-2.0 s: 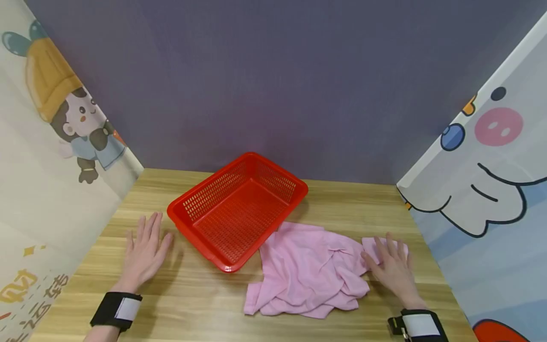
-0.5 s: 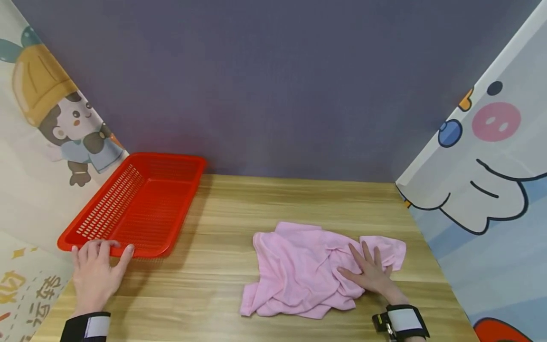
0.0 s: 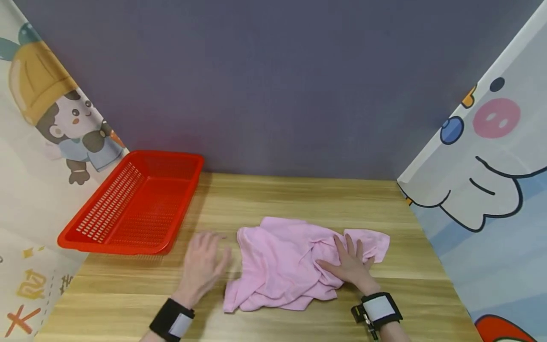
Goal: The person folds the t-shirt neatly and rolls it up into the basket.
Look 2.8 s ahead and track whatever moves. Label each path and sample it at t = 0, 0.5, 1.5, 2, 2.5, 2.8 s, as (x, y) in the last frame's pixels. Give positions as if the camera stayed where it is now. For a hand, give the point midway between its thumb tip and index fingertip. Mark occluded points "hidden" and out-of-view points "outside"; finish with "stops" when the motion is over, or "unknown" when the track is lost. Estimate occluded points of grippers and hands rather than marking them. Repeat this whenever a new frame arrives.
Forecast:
pink t-shirt: (289, 264) (282, 253) (266, 257) (269, 234) (289, 219) (290, 218)
left hand: (224, 245) (240, 229) (239, 236) (226, 190) (238, 212) (254, 242)
right hand: (330, 251) (334, 243) (327, 242) (371, 206) (361, 256) (362, 231)

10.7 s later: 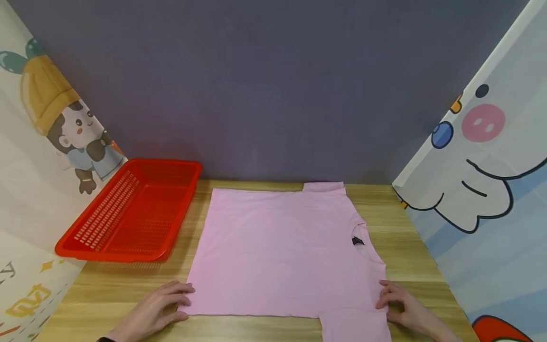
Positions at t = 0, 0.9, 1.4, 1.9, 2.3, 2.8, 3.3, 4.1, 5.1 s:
pink t-shirt: (285, 253) (286, 254) (285, 257) (285, 249) (285, 246) (285, 243) stops
left hand: (189, 317) (187, 307) (185, 309) (183, 291) (188, 275) (195, 260) (197, 254) (199, 253) (212, 258)
right hand: (384, 315) (388, 317) (394, 315) (393, 302) (391, 288) (385, 272) (382, 266) (379, 266) (368, 255)

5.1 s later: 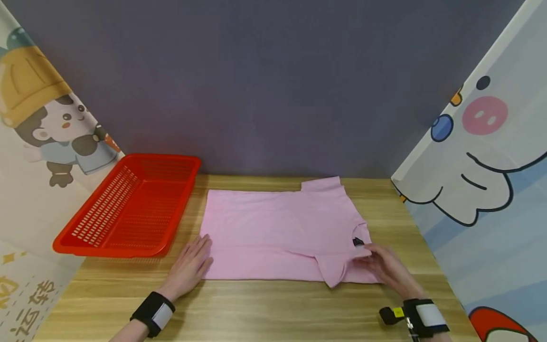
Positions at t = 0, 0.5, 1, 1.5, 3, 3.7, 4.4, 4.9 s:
pink t-shirt: (285, 236) (284, 235) (285, 235) (284, 235) (283, 249) stops
left hand: (212, 253) (214, 253) (220, 249) (228, 251) (225, 259) (212, 205) (213, 205) (211, 200)
right hand: (367, 249) (355, 227) (366, 258) (347, 255) (354, 262) (354, 211) (347, 212) (350, 201)

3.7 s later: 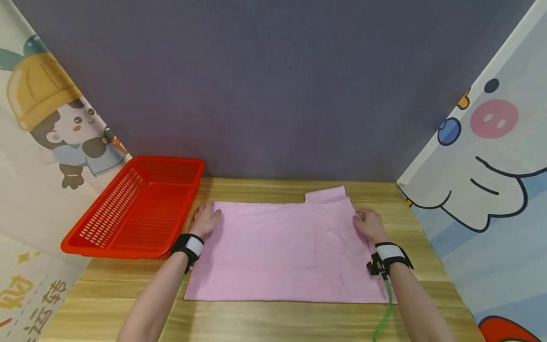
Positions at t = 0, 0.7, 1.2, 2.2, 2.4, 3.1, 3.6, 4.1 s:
left hand: (216, 207) (217, 207) (215, 202) (216, 201) (214, 203) (208, 221) (207, 235) (223, 237)
right hand: (359, 215) (352, 215) (355, 204) (356, 207) (357, 205) (363, 215) (367, 229) (372, 219)

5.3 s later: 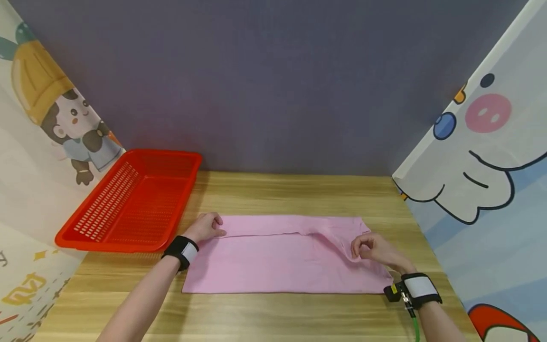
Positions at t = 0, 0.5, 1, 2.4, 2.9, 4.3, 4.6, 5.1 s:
pink t-shirt: (287, 254) (287, 254) (287, 254) (284, 255) (284, 253) (281, 245) stops
left hand: (224, 231) (224, 231) (224, 231) (240, 247) (239, 250) (256, 260) (261, 265) unknown
right hand: (361, 256) (367, 227) (360, 216) (335, 247) (331, 249) (318, 214) (314, 211) (307, 208)

